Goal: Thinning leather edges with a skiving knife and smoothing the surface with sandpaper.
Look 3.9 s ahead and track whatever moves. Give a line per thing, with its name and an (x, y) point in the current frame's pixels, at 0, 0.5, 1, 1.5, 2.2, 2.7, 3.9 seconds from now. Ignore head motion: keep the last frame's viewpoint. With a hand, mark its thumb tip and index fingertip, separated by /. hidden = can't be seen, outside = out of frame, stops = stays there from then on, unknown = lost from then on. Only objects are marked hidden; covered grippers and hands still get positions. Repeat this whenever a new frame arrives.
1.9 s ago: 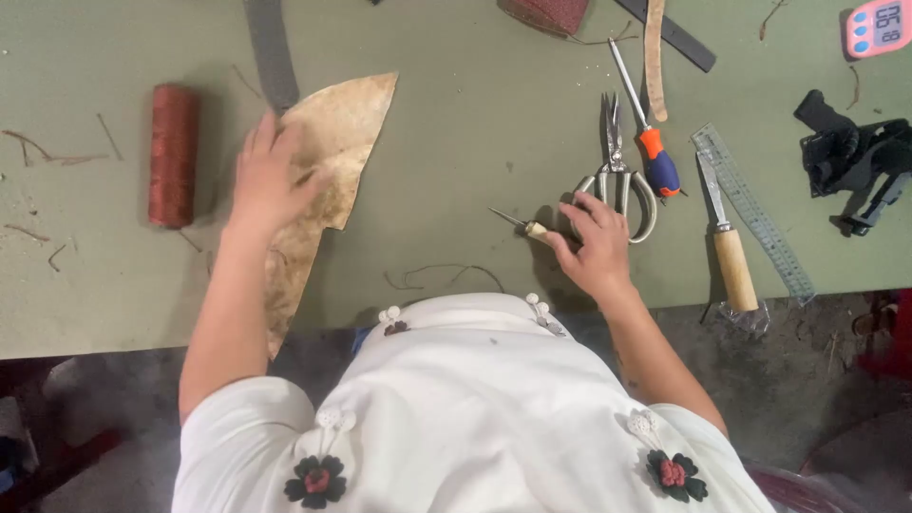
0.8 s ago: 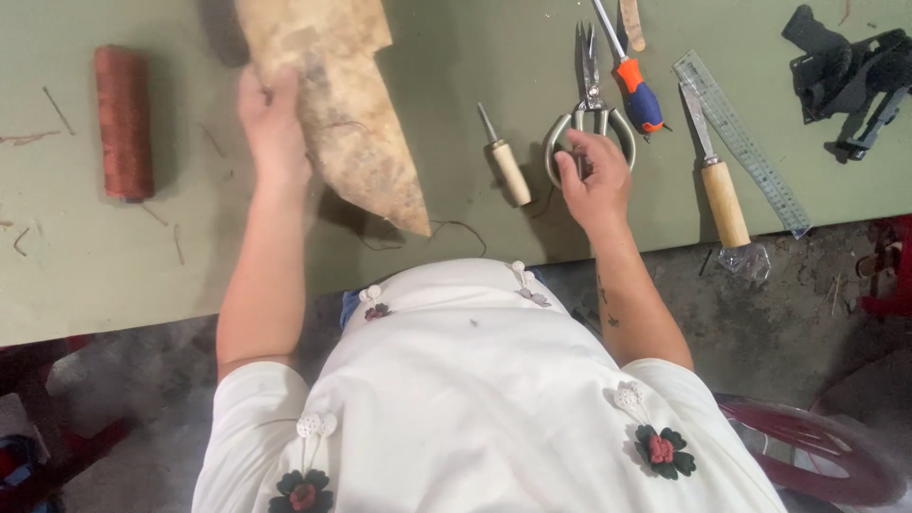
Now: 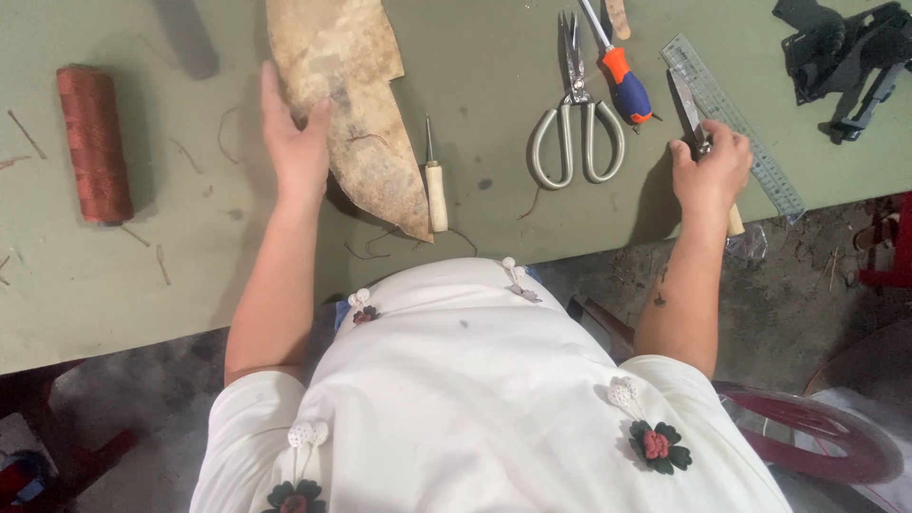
wooden-handled skiving knife: (710, 160) (651, 150) (483, 175) (437, 190) (439, 124) (411, 95) (379, 63)
left hand: (322, 104)/(264, 67) (328, 110)/(285, 76) (394, 138)/(372, 92) (395, 134)/(346, 62) (418, 211)/(408, 161) (388, 118)/(326, 47) (386, 115)/(319, 46)
right hand: (679, 142)/(703, 125) (660, 118)/(656, 94) (467, 159)/(457, 141) (443, 227)/(442, 166) (451, 217)/(458, 130) (421, 150)/(425, 109) (389, 116)/(395, 73)

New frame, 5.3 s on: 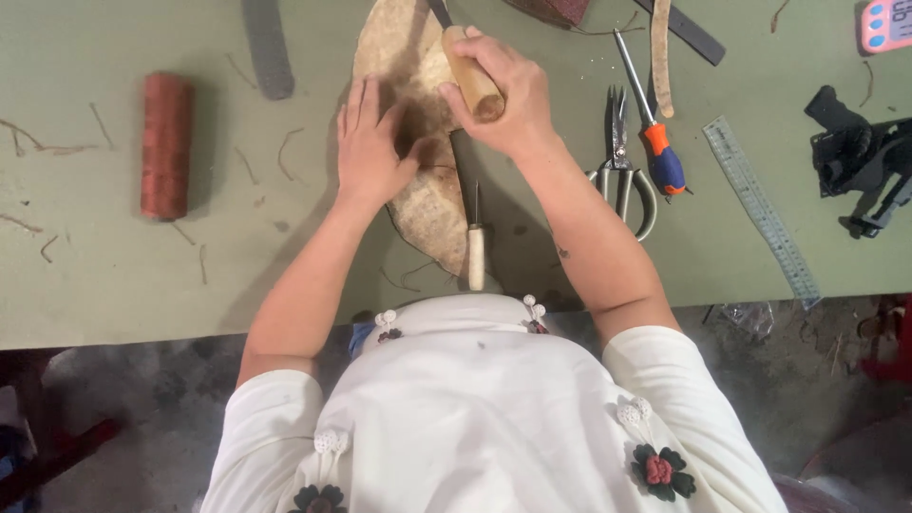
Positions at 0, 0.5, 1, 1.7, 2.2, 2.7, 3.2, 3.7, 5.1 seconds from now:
tan curved leather piece: (418, 125) (418, 125) (418, 125) (384, 133) (398, 139) (402, 143) (409, 147) (413, 137) (413, 137)
wooden-handled skiving knife: (462, 53) (474, 101) (461, 134) (503, 143) (476, 115) (467, 180) (443, 185) (443, 171) (481, 134)
left hand: (425, 143)/(407, 103) (427, 143)/(405, 109) (370, 172)/(344, 151) (340, 160)/(343, 110) (346, 173)/(339, 143) (368, 193)/(364, 167) (392, 206)/(391, 144) (431, 180)/(410, 130) (421, 179)/(410, 132)
right hand: (443, 87)/(453, 54) (470, 122)/(476, 100) (446, 188)/(466, 148) (498, 186)/(516, 155) (452, 164)/(471, 122) (456, 210)/(465, 186) (431, 217)/(438, 194) (431, 206)/(440, 183) (467, 157)/(475, 130)

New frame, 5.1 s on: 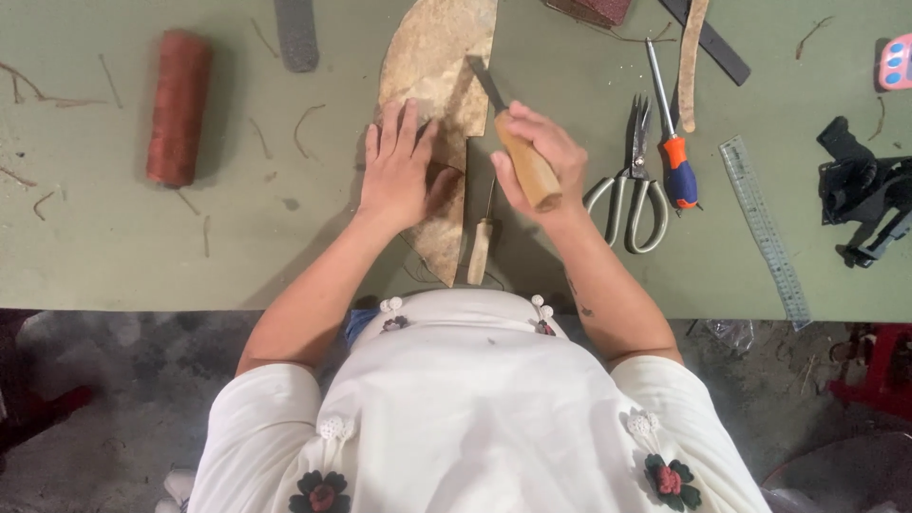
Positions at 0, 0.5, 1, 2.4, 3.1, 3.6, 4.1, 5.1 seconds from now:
wooden-handled skiving knife: (513, 131) (498, 131) (493, 113) (494, 124) (483, 117) (515, 85) (518, 96) (515, 111)
right hand: (496, 153)/(506, 126) (480, 156)/(490, 129) (472, 140)/(482, 110) (479, 141)/(484, 117) (464, 142)/(474, 114) (498, 100)/(510, 76) (497, 121)/(514, 92) (499, 131)/(509, 105)

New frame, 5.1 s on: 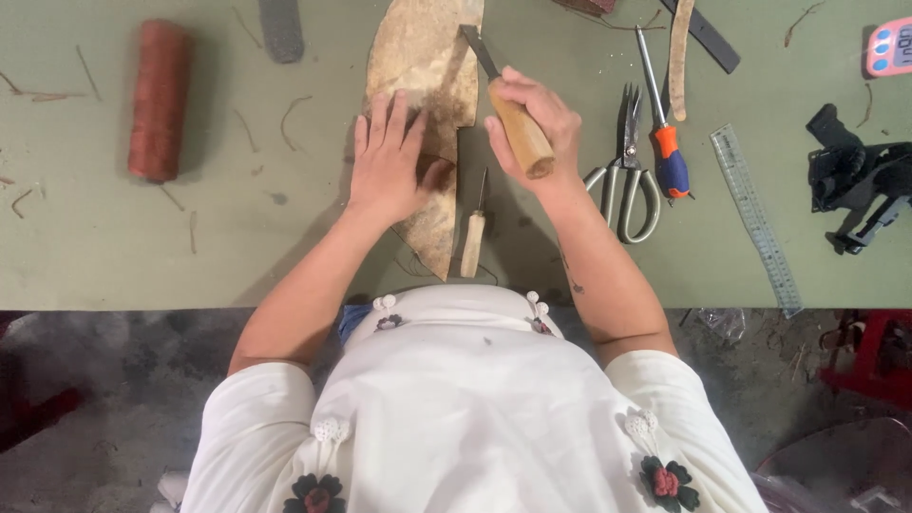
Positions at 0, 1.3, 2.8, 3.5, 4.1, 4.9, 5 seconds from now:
tan curved leather piece: (430, 117) (430, 117) (422, 114) (415, 113) (379, 150) stops
wooden-handled skiving knife: (504, 98) (493, 66) (491, 125) (506, 133) (527, 137) (505, 135) (516, 118)
left hand: (445, 165)/(423, 109) (442, 160)/(425, 108) (409, 143)/(391, 104) (393, 157)/(355, 111) (334, 157)/(311, 114) (450, 82)/(443, 41) (448, 82)/(443, 42)
right hand: (488, 119)/(498, 92) (472, 94)/(483, 66) (467, 156)/(480, 131) (486, 162)/(499, 138) (504, 149)/(526, 119) (465, 98)/(476, 86) (475, 83)/(475, 77)

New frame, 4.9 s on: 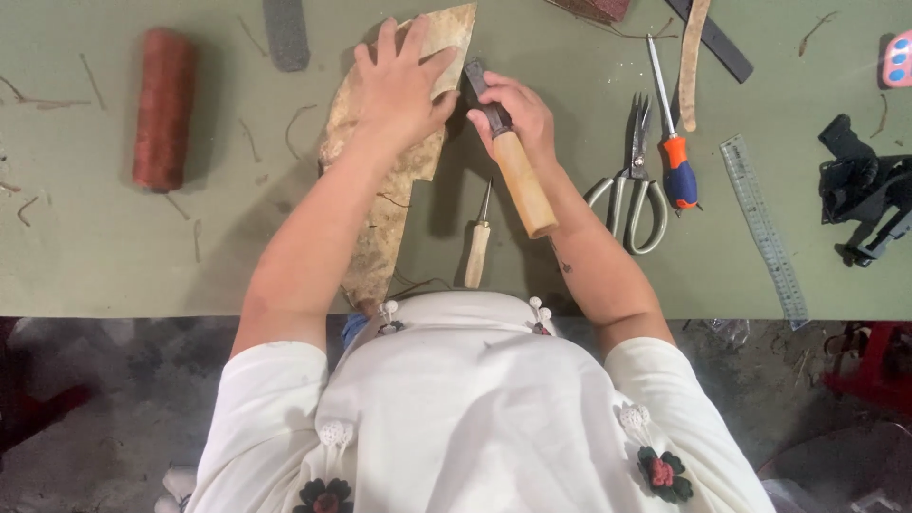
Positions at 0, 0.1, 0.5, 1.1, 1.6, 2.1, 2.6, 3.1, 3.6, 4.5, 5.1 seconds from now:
wooden-handled skiving knife: (512, 148) (523, 132) (503, 125) (509, 110) (506, 122) (510, 122) (512, 114) (506, 105) (509, 102) (507, 122) (491, 119)
left hand: (456, 93)/(451, 52) (455, 94)/(450, 52) (451, 102)/(449, 53) (452, 89)/(448, 51) (450, 96)/(448, 52) (450, 94)/(448, 54) (452, 91)/(448, 52) (455, 89)/(448, 53) (452, 95)/(447, 51) (449, 84)/(443, 59) (468, 411)/(488, 358)
right hand: (471, 111)/(483, 99) (483, 96)/(482, 90) (469, 80)/(467, 69) (474, 69)/(471, 61) (473, 78)/(469, 71) (477, 80)/(473, 71) (476, 71)/(472, 64) (474, 61)/(470, 56) (475, 58)/(471, 53) (475, 76)/(471, 69) (463, 75)/(460, 66)

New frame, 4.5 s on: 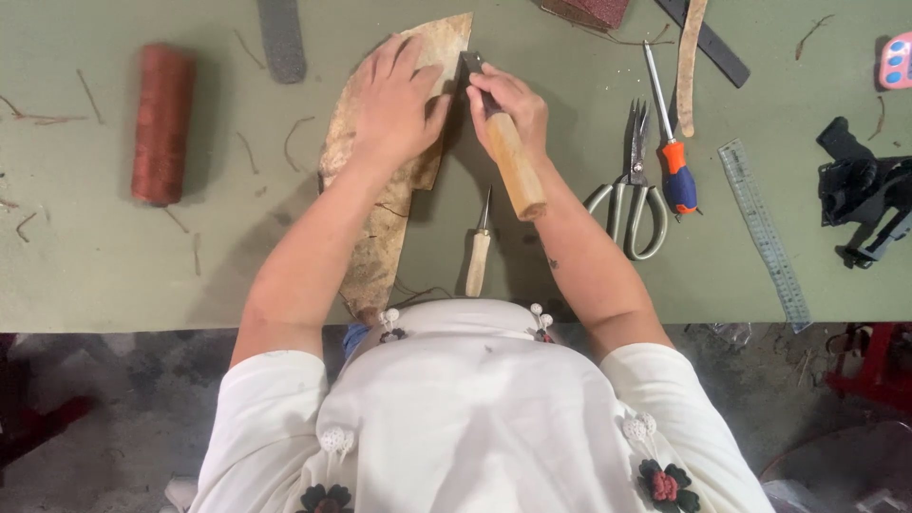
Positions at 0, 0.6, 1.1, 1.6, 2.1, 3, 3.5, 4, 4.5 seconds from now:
wooden-handled skiving knife: (504, 133) (489, 130) (487, 143) (484, 136) (486, 163) (488, 144) (488, 146) (488, 129) (490, 157)
left hand: (446, 96)/(439, 71) (471, 428)/(490, 376) (480, 415)/(489, 404) (516, 491)/outside outside (380, 279)/(422, 286) outside outside (411, 113)/(398, 74)
right hand: (472, 88)/(468, 81) (460, 87)/(457, 79) (461, 99)/(457, 96) (460, 94)/(450, 97) (458, 123)/(458, 118) (459, 102)/(457, 94) (459, 103)/(456, 96) (460, 85)/(457, 78) (459, 112)/(454, 108)

